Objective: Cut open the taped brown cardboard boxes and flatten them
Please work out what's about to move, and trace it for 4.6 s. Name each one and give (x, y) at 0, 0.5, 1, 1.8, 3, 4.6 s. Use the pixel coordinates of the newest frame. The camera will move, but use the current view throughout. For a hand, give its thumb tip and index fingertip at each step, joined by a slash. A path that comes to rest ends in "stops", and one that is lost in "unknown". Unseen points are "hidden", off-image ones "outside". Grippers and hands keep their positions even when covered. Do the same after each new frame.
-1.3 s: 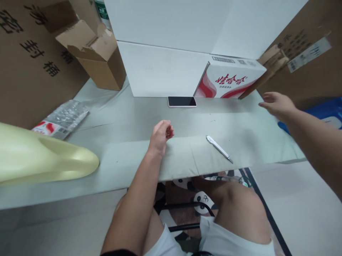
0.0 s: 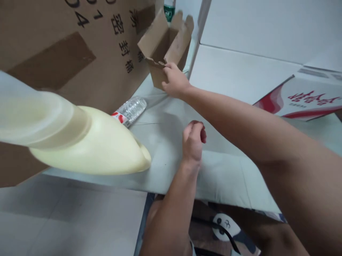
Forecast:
brown cardboard box: (168, 51) (219, 138) (266, 163) (277, 170) (275, 135) (266, 157)
white utility knife: (279, 178) (279, 178) (279, 178) (279, 178) (279, 178) outside
left hand: (201, 122)/(201, 133) (183, 138)/(180, 129) (216, 113)/(221, 109) (248, 132)/(224, 118) (235, 130)/(231, 149) (256, 149)/(264, 146)
right hand: (164, 84)/(162, 77) (282, 180)/(272, 188) (310, 212)/(306, 212) (300, 204)/(312, 195) (305, 215)/(280, 178) (315, 222)/outside

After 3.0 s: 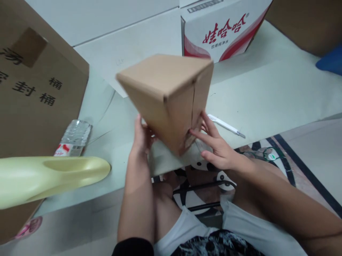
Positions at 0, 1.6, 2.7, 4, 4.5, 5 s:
brown cardboard box: (170, 100) (174, 122) (176, 120) (181, 112) (182, 114) (182, 133)
white utility knife: (226, 126) (229, 157) hidden (217, 120) stops
left hand: (143, 112)/(164, 125) (164, 119)/(174, 112) (163, 120)/(173, 112) (146, 119)/(150, 109) (125, 121)/(134, 105) (147, 118)/(150, 120)
right hand: (199, 154)/(187, 134) (208, 155)/(212, 154) unknown

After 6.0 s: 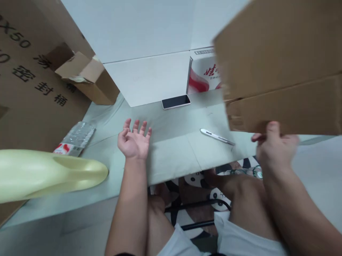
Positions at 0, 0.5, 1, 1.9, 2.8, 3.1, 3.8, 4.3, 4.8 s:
brown cardboard box: (283, 71) (288, 53) (253, 67) stops
brown cardboard box: (91, 80) (91, 80) (91, 80) (92, 83) (155, 142) (155, 140) (159, 142) (161, 143) (163, 141)
left hand: (127, 128)/(128, 121) (139, 125)/(143, 120) (129, 128)/(137, 129) (80, 139)/(99, 139) (120, 128)/(117, 130) (126, 123)/(122, 124) (124, 127)/(122, 127) (127, 127)/(122, 126) (127, 127)/(121, 127)
right hand: (264, 120)/(269, 134) (276, 91)/(270, 97) unknown

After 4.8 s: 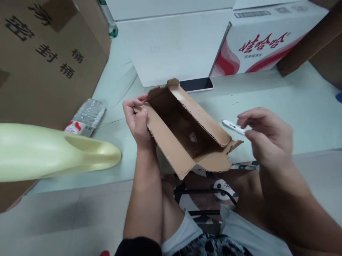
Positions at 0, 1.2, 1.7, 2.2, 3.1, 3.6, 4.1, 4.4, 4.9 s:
brown cardboard box: (184, 129) (231, 112) (226, 119) (252, 108) (239, 103) (240, 106) (211, 108) (190, 108) (207, 106)
left hand: (149, 108)/(139, 107) (163, 104)/(154, 98) (158, 106)/(159, 100) unknown
right hand: (243, 130)/(235, 122) (229, 132)/(251, 103) (236, 128)/(224, 118) (218, 136)/(217, 111) (230, 126)/(220, 114) (224, 133)/(227, 104) (205, 145)/(202, 128) (203, 143)/(202, 138) (216, 128)/(212, 120)

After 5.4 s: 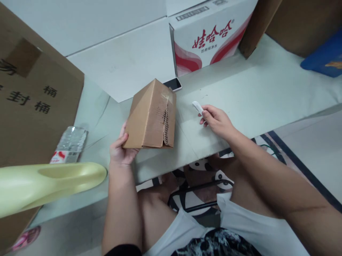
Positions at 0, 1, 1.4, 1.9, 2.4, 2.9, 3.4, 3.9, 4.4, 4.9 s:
brown cardboard box: (151, 117) (162, 120) (163, 121) (164, 121) (164, 121) (166, 125) (165, 124) (164, 122) stops
white utility knife: (200, 110) (234, 108) (226, 109) (219, 112) (212, 117) (201, 126) (197, 130) (200, 132) (222, 122) (213, 119)
left hand: (129, 132)/(131, 120) (140, 133)/(140, 120) (141, 134)/(140, 121) (142, 135)/(141, 120) (145, 135)/(141, 120) (148, 135)/(143, 119) (148, 135)/(144, 119) (146, 134)/(141, 119) (144, 134)/(140, 119) (143, 134)/(140, 119)
right hand: (200, 110)/(195, 111) (210, 109)/(202, 110) (204, 115)/(200, 115) (204, 118)/(197, 118) (202, 120)/(194, 121) (193, 131)/(191, 132) (188, 135)/(193, 139) (188, 136)/(193, 141) (201, 125)/(203, 126) (198, 123)/(197, 125)

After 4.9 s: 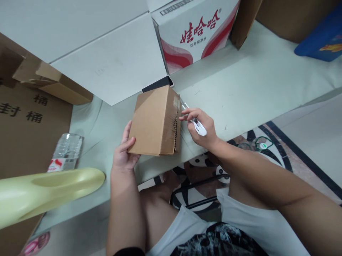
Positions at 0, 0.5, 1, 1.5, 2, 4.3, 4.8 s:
brown cardboard box: (155, 121) (154, 121) (157, 120) (158, 119) (156, 115) (156, 130) (178, 155)
white utility knife: (193, 119) (192, 122) (189, 119) (200, 126) (209, 103) (205, 99) (205, 99)
left hand: (136, 137)/(132, 121) (135, 137)/(131, 122) (140, 136)/(134, 121) (138, 135)/(133, 121) (134, 133)/(131, 123) (114, 130)/(122, 131) (134, 143)/(139, 148)
right hand: (188, 122)/(188, 124) (187, 124)/(186, 127) (183, 124)/(187, 125) (192, 131)/(197, 135) (192, 128)/(188, 113) (199, 102)/(193, 101) unknown

